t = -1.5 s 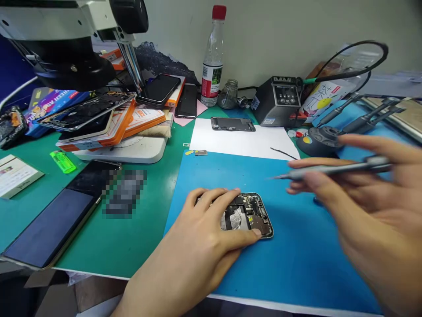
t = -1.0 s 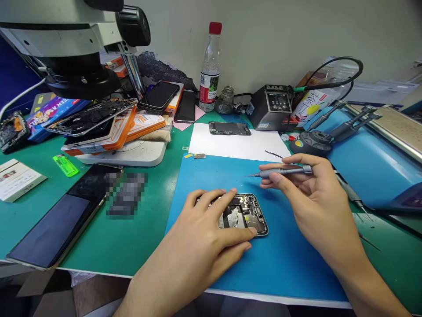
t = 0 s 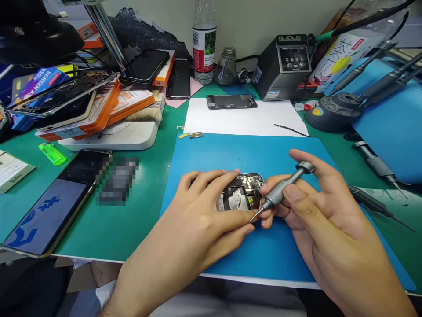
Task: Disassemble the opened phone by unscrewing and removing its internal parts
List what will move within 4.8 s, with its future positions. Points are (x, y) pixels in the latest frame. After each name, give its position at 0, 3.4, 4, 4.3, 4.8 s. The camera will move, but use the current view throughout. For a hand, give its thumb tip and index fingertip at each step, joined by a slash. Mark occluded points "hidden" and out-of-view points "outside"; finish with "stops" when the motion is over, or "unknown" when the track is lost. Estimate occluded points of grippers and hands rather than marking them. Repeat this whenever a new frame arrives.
gray precision screwdriver: (282, 190) hidden (323, 170) (294, 195) (285, 194)

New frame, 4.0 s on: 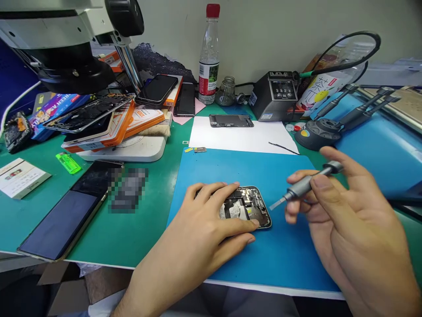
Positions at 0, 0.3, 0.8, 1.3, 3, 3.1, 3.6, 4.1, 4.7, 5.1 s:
gray precision screwdriver: (305, 186) (284, 207) (277, 205) (276, 205) (312, 199) (304, 199) (291, 197) (292, 194) (307, 206) (306, 208)
left hand: (250, 233)/(261, 225) (250, 237)/(257, 227) (248, 235)/(254, 229) (248, 234)/(257, 226) (248, 234)/(261, 223) (248, 234)/(260, 222) (248, 232)/(260, 219) (248, 234)/(261, 222) stops
right hand: (305, 172)/(310, 150) (273, 203)/(284, 170) (271, 201)/(280, 171) (269, 204)/(280, 171) (270, 205)/(315, 166) (267, 204)/(306, 163) (261, 205)/(288, 161) (272, 195)/(301, 153) (283, 212)/(315, 163) (274, 217)/(308, 170)

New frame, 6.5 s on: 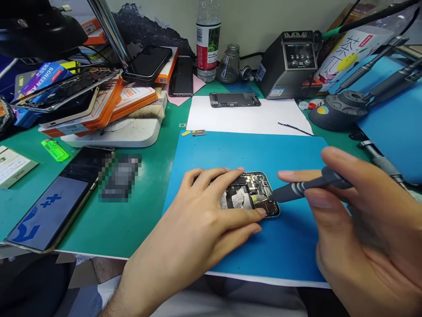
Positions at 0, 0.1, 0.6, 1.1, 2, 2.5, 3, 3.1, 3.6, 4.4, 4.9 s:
gray precision screwdriver: (307, 188) (305, 190) (305, 194) (314, 179) (375, 154) (347, 176) (332, 178) (326, 178) (339, 175) (329, 177) (329, 178)
left hand: (256, 222)/(267, 213) (257, 222)/(268, 213) (256, 224)/(271, 212) (252, 225)/(275, 213) (277, 201)/(278, 181) (308, 197)/(315, 190) (302, 199)/(304, 188) (301, 202)/(298, 190) (287, 193)/(298, 182) (292, 202)/(308, 186) (298, 203)/(307, 190)
right hand: (300, 194)/(332, 153) (301, 196)/(328, 157) (301, 193)/(335, 161) (293, 192)/(321, 149) (418, 134)/(377, 111) (361, 172)/(338, 135) (346, 171)/(328, 136) (342, 173)/(323, 136) (338, 172)/(337, 132) (340, 171)/(326, 136) (341, 174)/(325, 136)

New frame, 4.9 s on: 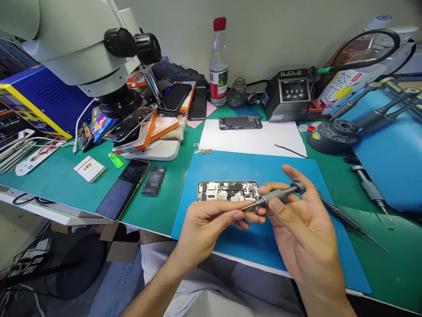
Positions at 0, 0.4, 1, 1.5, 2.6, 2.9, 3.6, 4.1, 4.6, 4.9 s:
gray precision screwdriver: (276, 195) (275, 195) (293, 192) (300, 194) (287, 192) (276, 192) (265, 193) (257, 192) (259, 192) (262, 191)
left hand: (247, 207)/(254, 201) (248, 210)/(255, 200) (237, 199)/(257, 210) (252, 220)/(249, 217) (246, 219)/(251, 205) (245, 217)/(250, 205) (246, 221)/(251, 209) (206, 250)/(208, 256) (196, 200)/(193, 185) (218, 212)/(212, 178)
right hand: (274, 194)/(284, 167) (274, 194)/(282, 167) (304, 189)/(300, 168) (281, 193)/(304, 178) (268, 193)/(286, 171) (258, 198)/(274, 171) (267, 201)/(266, 174) (267, 196)/(263, 176) (265, 195)/(262, 173) (267, 195)/(264, 171)

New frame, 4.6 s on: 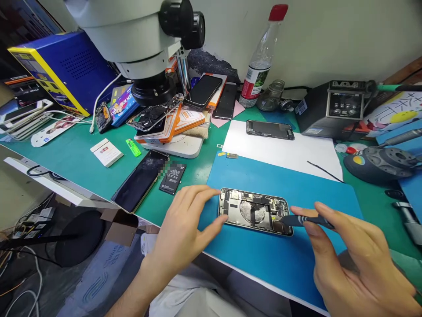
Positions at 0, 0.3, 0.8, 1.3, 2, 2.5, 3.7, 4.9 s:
gray precision screwdriver: (303, 221) (309, 222) (361, 218) (342, 221) (340, 221) (339, 221) (342, 222) hidden
opened phone chassis: (255, 212) (256, 212) (256, 213) (259, 212) (260, 217) (261, 216) (262, 227) (261, 220)
left hand: (221, 211)/(221, 195) (240, 227)/(239, 190) (236, 223)/(239, 190) (239, 224)/(244, 185) (241, 232)/(256, 208) (246, 230)/(259, 204) (241, 238)/(252, 200) (247, 236)/(236, 196)
right hand: (302, 222)/(322, 206) (306, 223)/(331, 207) (348, 214)/(346, 192) (340, 221)/(332, 200) (340, 221)/(327, 201) (338, 221)/(324, 202) (339, 220)/(330, 202) unknown

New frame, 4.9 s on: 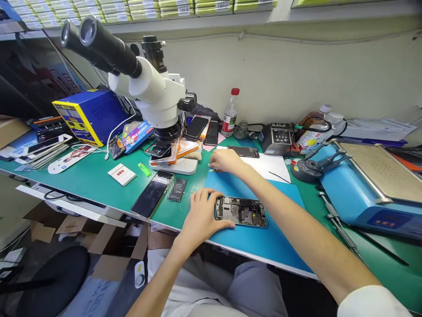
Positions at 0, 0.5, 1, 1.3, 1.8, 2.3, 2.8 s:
small SIM tray: hidden (226, 154) (226, 191) (223, 195) hidden hidden hidden
left hand: (233, 224)/(223, 197) (225, 220)/(223, 198) (225, 220)/(223, 198) (226, 220)/(222, 197) (228, 222)/(220, 197) (226, 214)/(216, 191) (177, 197)/(179, 192)

